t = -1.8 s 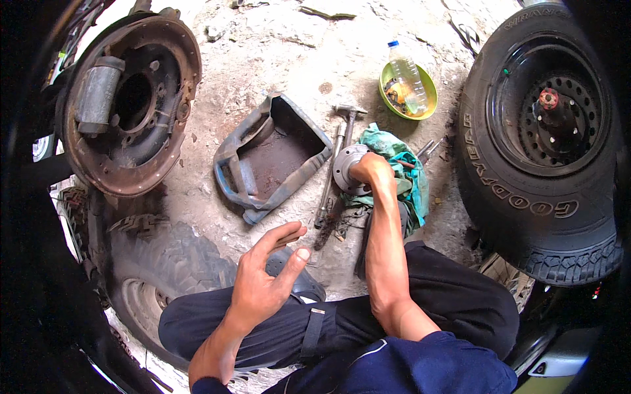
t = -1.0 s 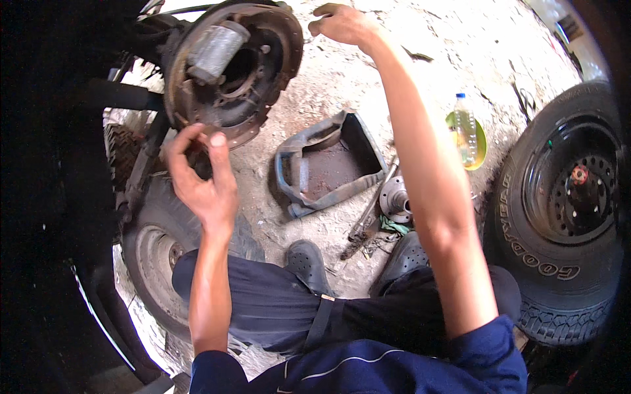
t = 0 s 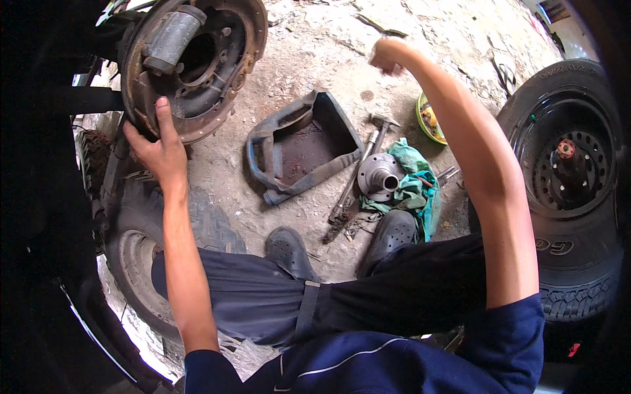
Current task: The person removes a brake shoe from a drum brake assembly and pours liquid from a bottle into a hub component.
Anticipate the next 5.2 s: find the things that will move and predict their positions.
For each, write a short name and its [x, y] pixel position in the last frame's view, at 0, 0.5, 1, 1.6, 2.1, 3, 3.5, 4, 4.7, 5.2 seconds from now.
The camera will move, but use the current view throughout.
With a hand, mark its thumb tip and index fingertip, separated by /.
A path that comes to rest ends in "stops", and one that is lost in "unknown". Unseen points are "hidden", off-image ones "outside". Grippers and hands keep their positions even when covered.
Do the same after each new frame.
drum brake backing plate with shoes: [195, 61] [186, 65] [187, 66] [187, 65] [189, 63] [186, 59] stops
left hand: [166, 98]/[138, 106] [156, 83]/[118, 96] [153, 78]/[123, 94] [149, 81]/[121, 92] [148, 85]/[122, 95] [172, 81]/[121, 96] [167, 80]/[126, 93] [169, 78]/[125, 93] stops
right hand: [374, 68]/[384, 73] [235, 45]/[248, 55] [214, 29]/[219, 40] [232, 25]/[252, 25] [234, 31]/[260, 20] [238, 40]/[268, 44] [217, 26]/[215, 49] [222, 34]/[231, 49] [219, 31]/[232, 48] [216, 31]/[226, 45]

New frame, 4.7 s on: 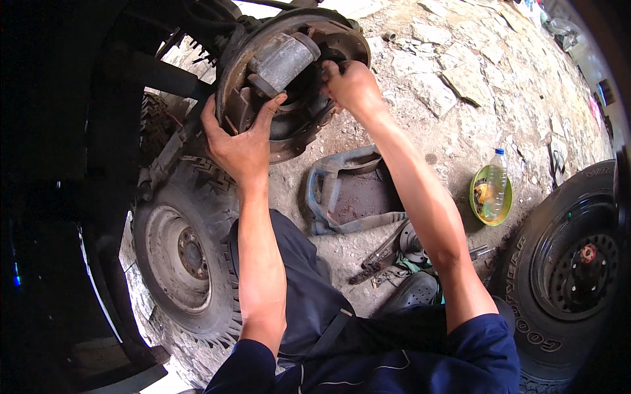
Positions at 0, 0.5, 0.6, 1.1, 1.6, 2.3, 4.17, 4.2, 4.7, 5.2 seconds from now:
left hand: [277, 98]/[224, 93] [274, 99]/[222, 95] [274, 99]/[223, 94] [278, 98]/[219, 94] [269, 98]/[220, 95] [266, 104]/[217, 100] [263, 100]/[217, 100] stops
right hand: [324, 63]/[330, 84] [321, 63]/[326, 79] [321, 65]/[333, 70] [323, 68]/[334, 74] [321, 73]/[333, 73] [319, 82]/[328, 81] [318, 75]/[329, 76] [318, 75]/[329, 74] [327, 87]/[330, 71] [427, 122]/[431, 123]

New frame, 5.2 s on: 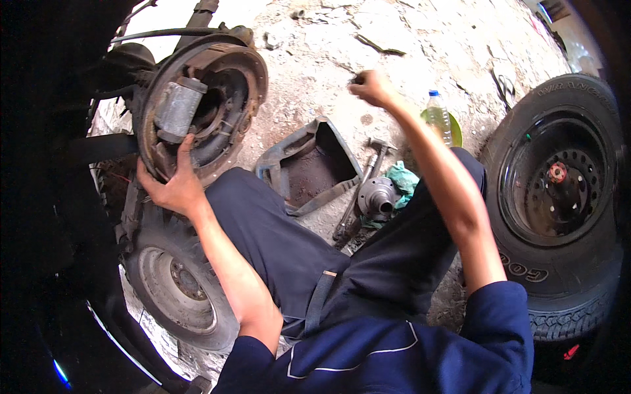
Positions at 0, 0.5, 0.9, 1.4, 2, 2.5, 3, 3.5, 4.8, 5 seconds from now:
left hand: [185, 134]/[152, 149] [186, 133]/[150, 147] [184, 132]/[150, 147] [191, 135]/[150, 148] [189, 133]/[153, 148] [187, 134]/[152, 148] [170, 136]/[150, 152] stops
right hand: [354, 88]/[361, 87] [426, 140]/[429, 137] [415, 126]/[416, 126] [198, 133]/[206, 126] [202, 134]/[215, 137] [194, 128]/[201, 137] [191, 138]/[206, 135] [196, 133]/[206, 127] [198, 134]/[205, 124] [199, 141]/[202, 115]

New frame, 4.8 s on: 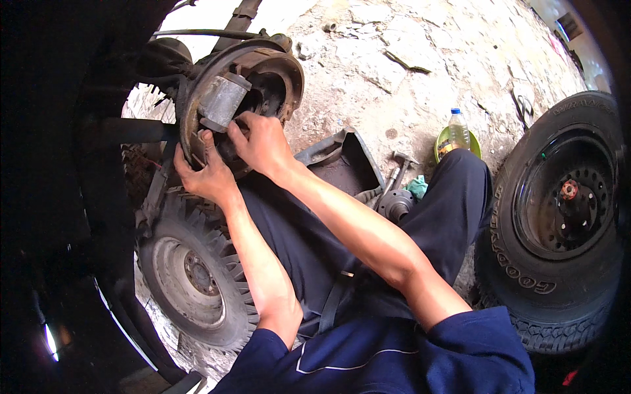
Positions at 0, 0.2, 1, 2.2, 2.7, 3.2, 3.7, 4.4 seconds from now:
flanged steel spindle hub: [396, 205] [396, 205] [396, 205] [396, 205] [396, 205] [396, 205] [391, 212] [366, 55]
right hand: [231, 131]/[238, 123] [232, 137]/[237, 114] [229, 126]/[233, 122] [316, 120]/[316, 114] [444, 156]/[445, 153] [395, 181]/[404, 182] [394, 223]/[403, 222] [357, 69]/[345, 56]

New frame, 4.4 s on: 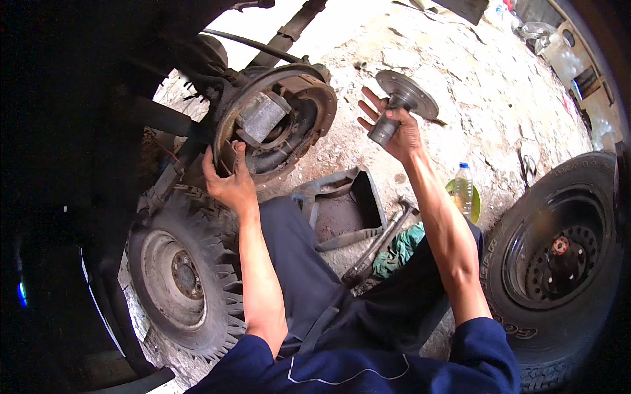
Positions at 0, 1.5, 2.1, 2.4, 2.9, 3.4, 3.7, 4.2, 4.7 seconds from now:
flanged steel spindle hub: [401, 102] [397, 112] [371, 157] [368, 158] [363, 166] [361, 181] [395, 183] [398, 194] [415, 213]
drum brake backing plate with shoes: [273, 122] [279, 157] [265, 185] [252, 175] [251, 184] [250, 190] [227, 202] [207, 211] [211, 215]
left hand: [239, 143]/[213, 145] [215, 142]/[200, 147] [205, 152]/[195, 154] [195, 144]/[183, 143] [186, 154]/[182, 153] [167, 169]/[166, 162] [142, 172]/[160, 165] [130, 167]/[153, 166] [138, 172]/[154, 166]
right hand: [387, 113]/[378, 98] [382, 118]/[378, 114] [363, 160]/[361, 158] [364, 159]/[361, 155] [364, 167]/[360, 162] [352, 192]/[342, 184] [362, 195]/[358, 196] [394, 211]/[402, 208] [417, 226]/[418, 221]

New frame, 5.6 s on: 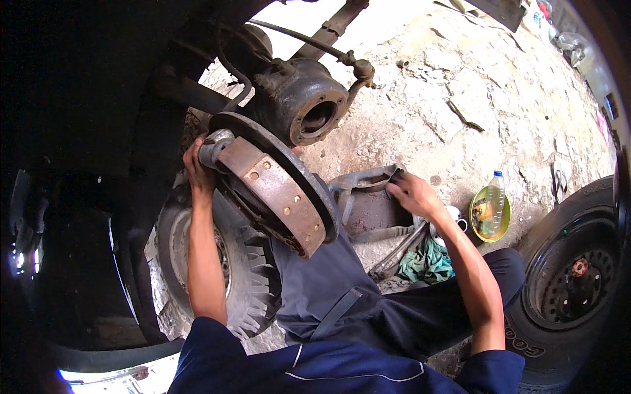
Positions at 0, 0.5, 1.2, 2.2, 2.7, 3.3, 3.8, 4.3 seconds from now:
drum brake backing plate with shoes: [271, 183] [278, 175] [307, 131] [286, 90] [287, 87] [284, 79] [290, 78] [297, 80]
left hand: [196, 139]/[212, 136] [199, 145]/[211, 135] [246, 189]/[251, 173] [211, 103]/[223, 95] [219, 104]/[226, 102] [233, 97]/[240, 94] [245, 76]/[236, 84] [258, 81]/[248, 93]
right hand: [401, 194]/[406, 181] [311, 211]/[336, 157] [380, 165]/[389, 121] [302, 120]/[332, 102] [315, 94]/[337, 81] [345, 38]/[332, 42] [355, 54]/[339, 56] [356, 50]/[345, 56]

